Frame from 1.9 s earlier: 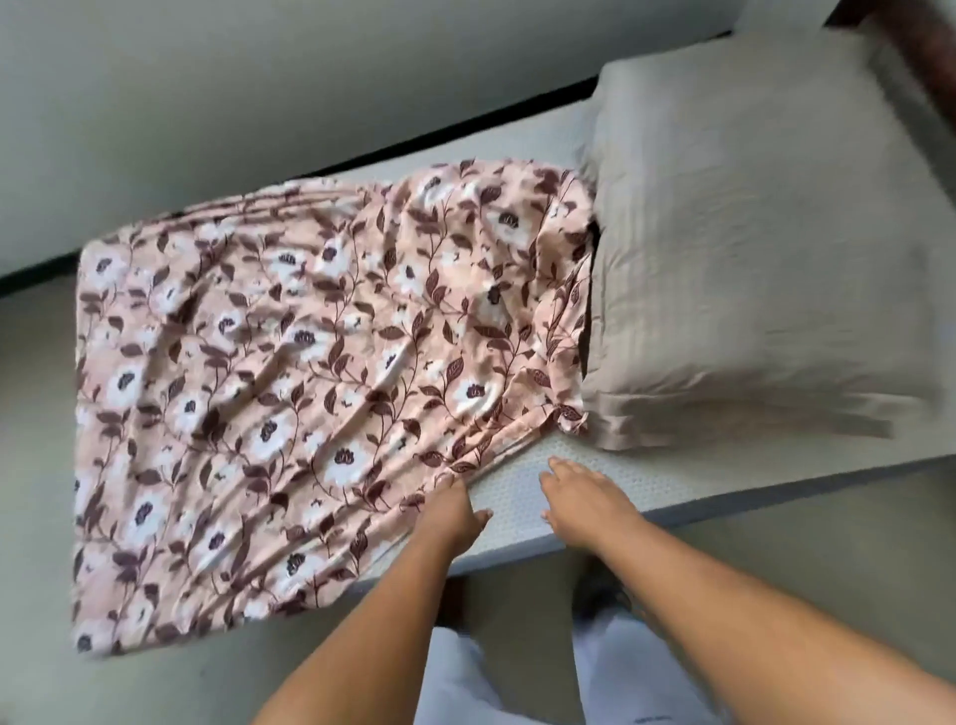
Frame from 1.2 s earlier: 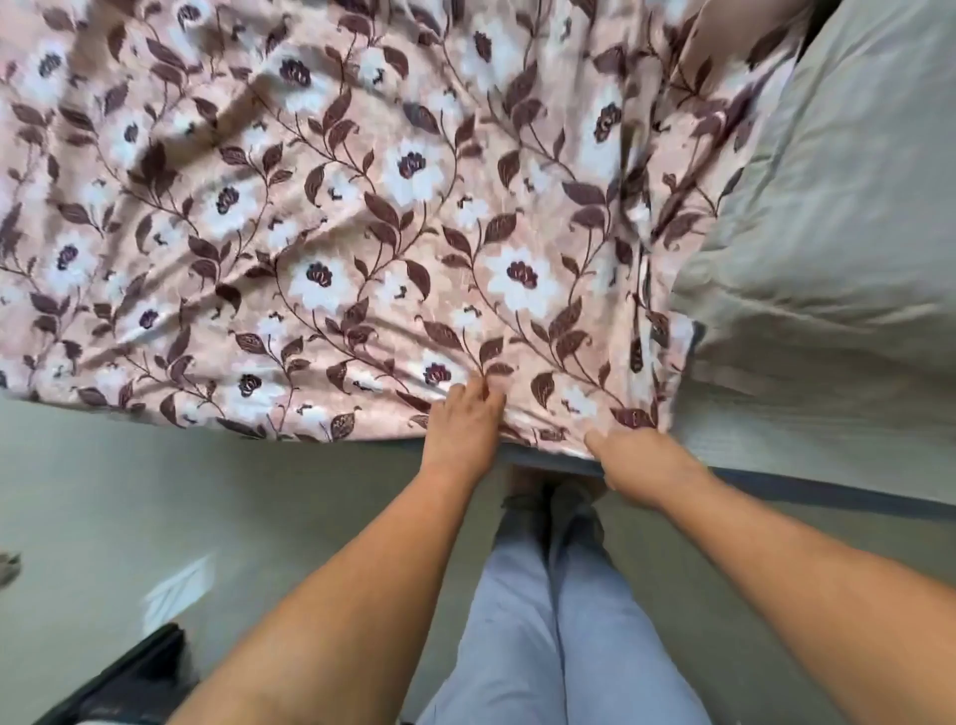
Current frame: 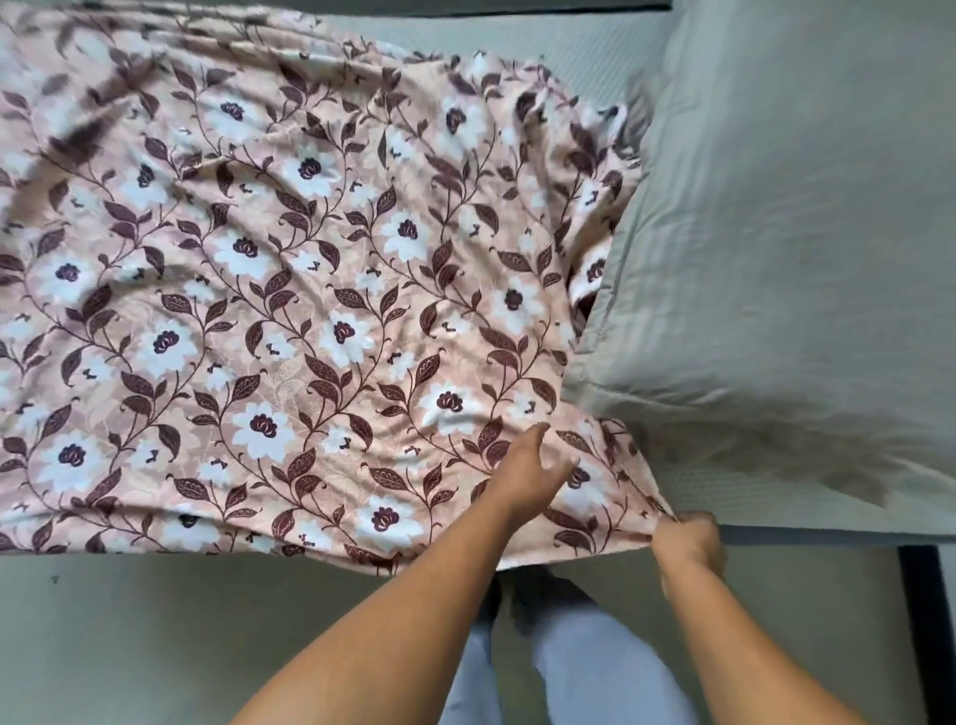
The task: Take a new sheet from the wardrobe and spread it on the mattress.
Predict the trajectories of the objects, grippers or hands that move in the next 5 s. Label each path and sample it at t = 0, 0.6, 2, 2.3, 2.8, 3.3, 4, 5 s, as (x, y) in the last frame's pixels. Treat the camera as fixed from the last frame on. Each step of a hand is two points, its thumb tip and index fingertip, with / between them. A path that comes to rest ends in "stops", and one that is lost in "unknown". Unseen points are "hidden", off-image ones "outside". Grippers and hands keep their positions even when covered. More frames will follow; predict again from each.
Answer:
pink floral bed sheet: (291, 299) (450, 214) stops
grey-beige striped pillow: (792, 239) (900, 192) (318, 132) (257, 299) (265, 344) stops
beige striped pillow: (777, 456) (777, 456) (777, 456) (777, 456) (777, 456) (793, 246) outside (108, 220)
left hand: (576, 459)/(544, 418) (733, 325)/(651, 313) (149, 266)/(113, 283) (265, 439)/(261, 444) (409, 398)/(360, 387) (732, 400)/(661, 380) (753, 256)/(751, 287) (165, 402)/(199, 403)
right hand: (663, 527)/(672, 530) outside (472, 82)/(491, 68) (413, 294)/(401, 247) (545, 353)/(574, 314) (779, 371)/(882, 363) outside (354, 300)/(374, 259)

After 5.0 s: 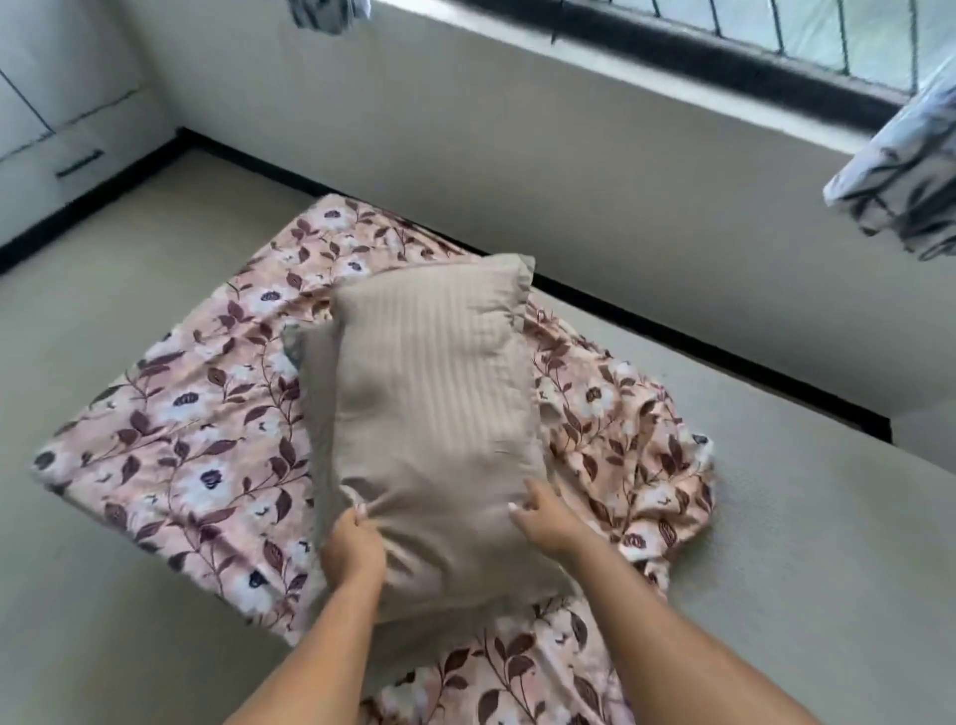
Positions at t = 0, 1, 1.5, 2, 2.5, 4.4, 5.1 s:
pink floral bed sheet: (269, 411) (647, 513) (757, 620) (778, 626) (853, 663) outside outside
beige striped pillow: (441, 433) (770, 595) (770, 595) (770, 595) (770, 595) hidden hidden
left hand: (355, 511)/(365, 519) (694, 637)/(645, 621) outside/(892, 724) outside outside/(951, 711) outside outside
right hand: (506, 511)/(521, 483) (725, 692)/(722, 680) outside outside outside outside outside

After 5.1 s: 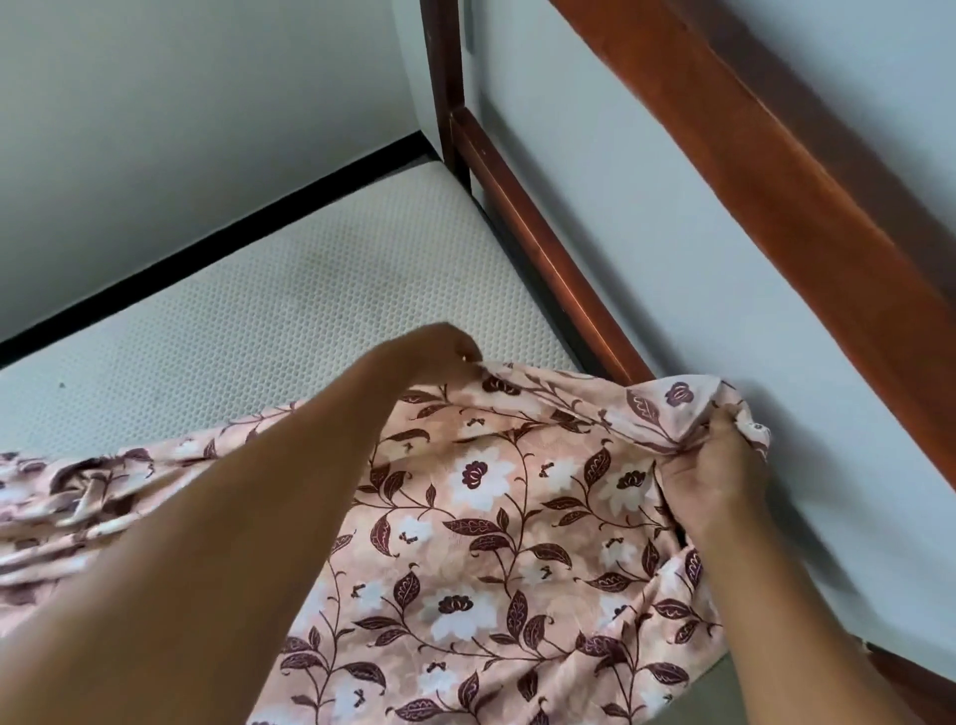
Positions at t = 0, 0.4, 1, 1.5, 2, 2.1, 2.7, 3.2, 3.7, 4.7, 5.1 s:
pink floral bed sheet: (418, 553) (486, 513) (319, 527) (277, 544) (252, 325) (223, 306) (357, 477) (367, 422) (364, 385) (381, 416) (392, 415)
left hand: (484, 372)/(477, 369) (619, 246)/(627, 233) (525, 511)/(547, 495) (420, 433)/(396, 413) (427, 124)/(427, 125) (423, 92)/(430, 88) (380, 310)/(360, 283) (355, 251)/(368, 243) (392, 235)/(359, 182) (411, 262)/(388, 198) (377, 246)/(362, 214)
right hand: (714, 398)/(688, 383) (669, 406)/(631, 410) (508, 437)/(515, 416) (473, 573)/(460, 559) (486, 363)/(481, 306) (479, 333)/(501, 272) (414, 360)/(424, 374) (423, 317)/(436, 335) (428, 321)/(444, 340) (430, 185)/(450, 157) (421, 312)/(449, 252)

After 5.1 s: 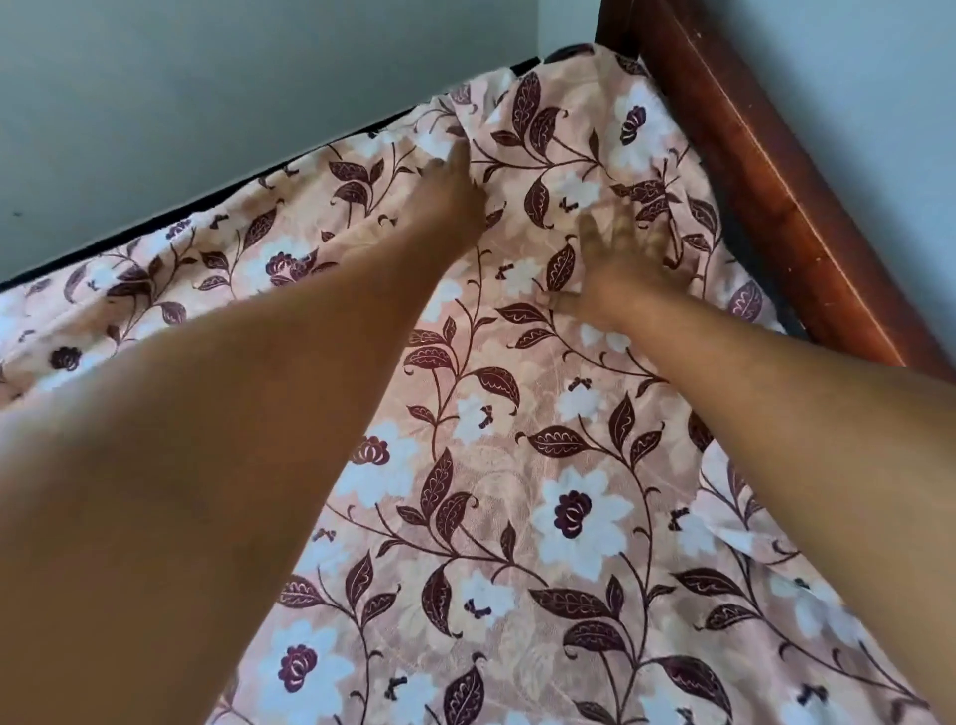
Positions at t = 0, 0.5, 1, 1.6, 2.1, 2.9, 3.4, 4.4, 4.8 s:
pink floral bed sheet: (463, 448) (482, 398) (460, 354) (357, 433) (384, 571) outside outside outside (539, 713)
left hand: (478, 186)/(460, 131) (457, 141)/(455, 144) (496, 72)/(470, 23) (583, 310)/(550, 263) outside outside outside outside outside
right hand: (532, 298)/(586, 207) (540, 309)/(578, 178) (540, 307)/(580, 179) (562, 293)/(581, 203) outside/(847, 669) outside outside outside outside

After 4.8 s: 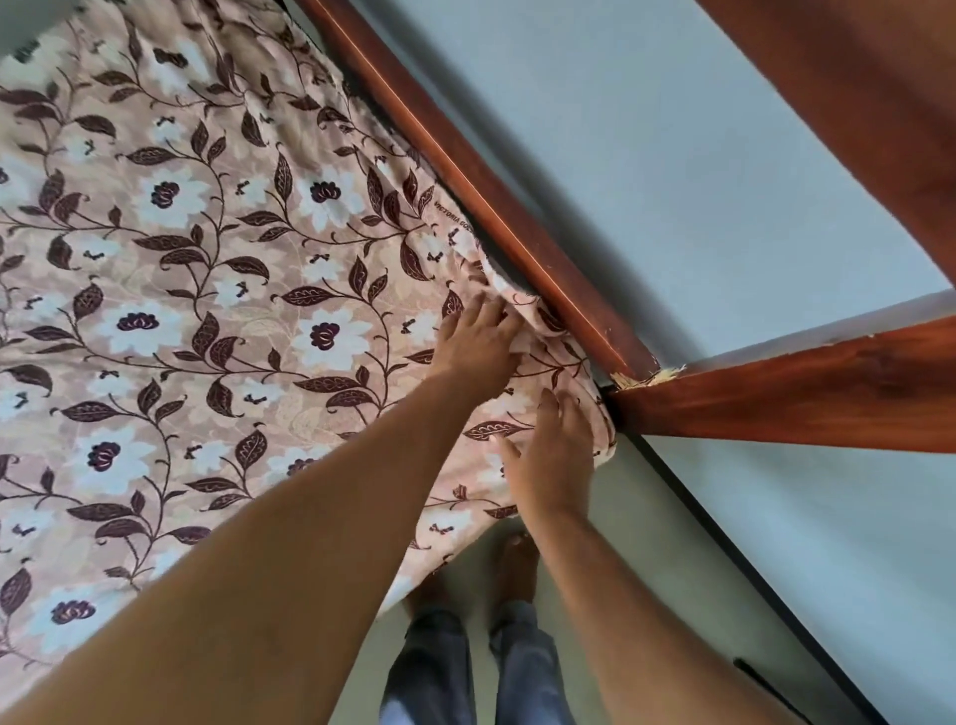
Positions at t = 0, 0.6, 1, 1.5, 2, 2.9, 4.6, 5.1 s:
pink floral bed sheet: (224, 344) (259, 328) (267, 342) (277, 363) (287, 372) (273, 410) (341, 407) (341, 416)
left hand: (524, 352)/(518, 305) (550, 335)/(547, 305) (542, 410)/(556, 365) (530, 510)/(552, 437) (544, 501)/(581, 465) (438, 631)/(470, 602) (464, 516)/(487, 483) unknown
right hand: (500, 434)/(544, 388) (494, 442)/(590, 387) (586, 401)/(577, 402) (602, 398)/(557, 400) (595, 427)/(580, 420) (565, 481)/(549, 474) (608, 432)/(590, 413) unknown

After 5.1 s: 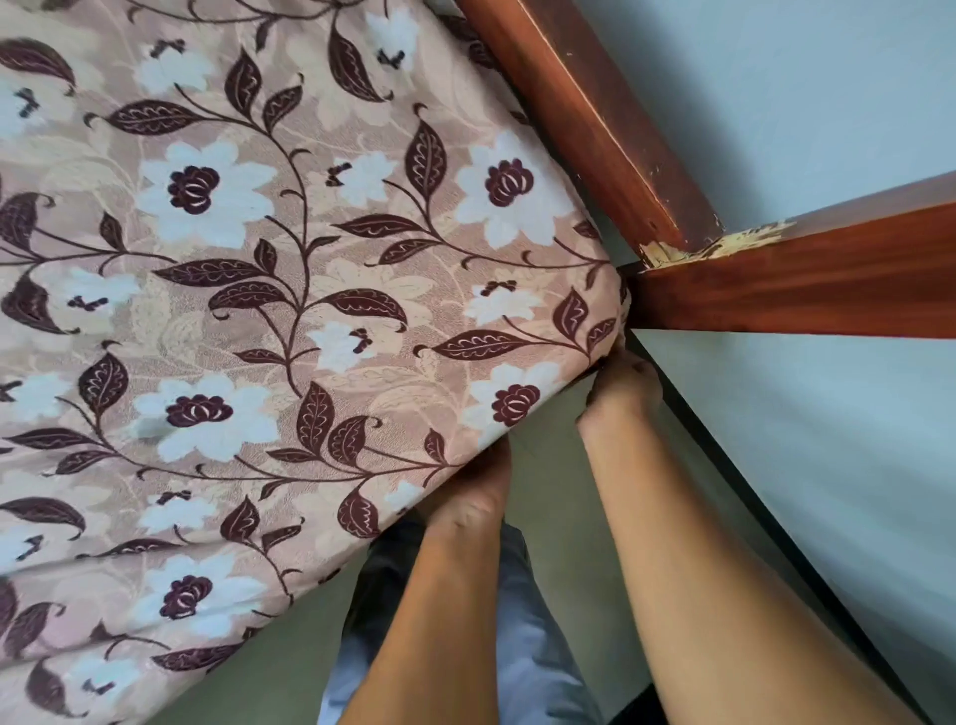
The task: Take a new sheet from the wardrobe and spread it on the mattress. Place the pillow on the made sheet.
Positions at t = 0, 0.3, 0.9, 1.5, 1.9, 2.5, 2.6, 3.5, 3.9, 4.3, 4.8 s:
pink floral bed sheet: (250, 316) (253, 323) (233, 330) outside stops

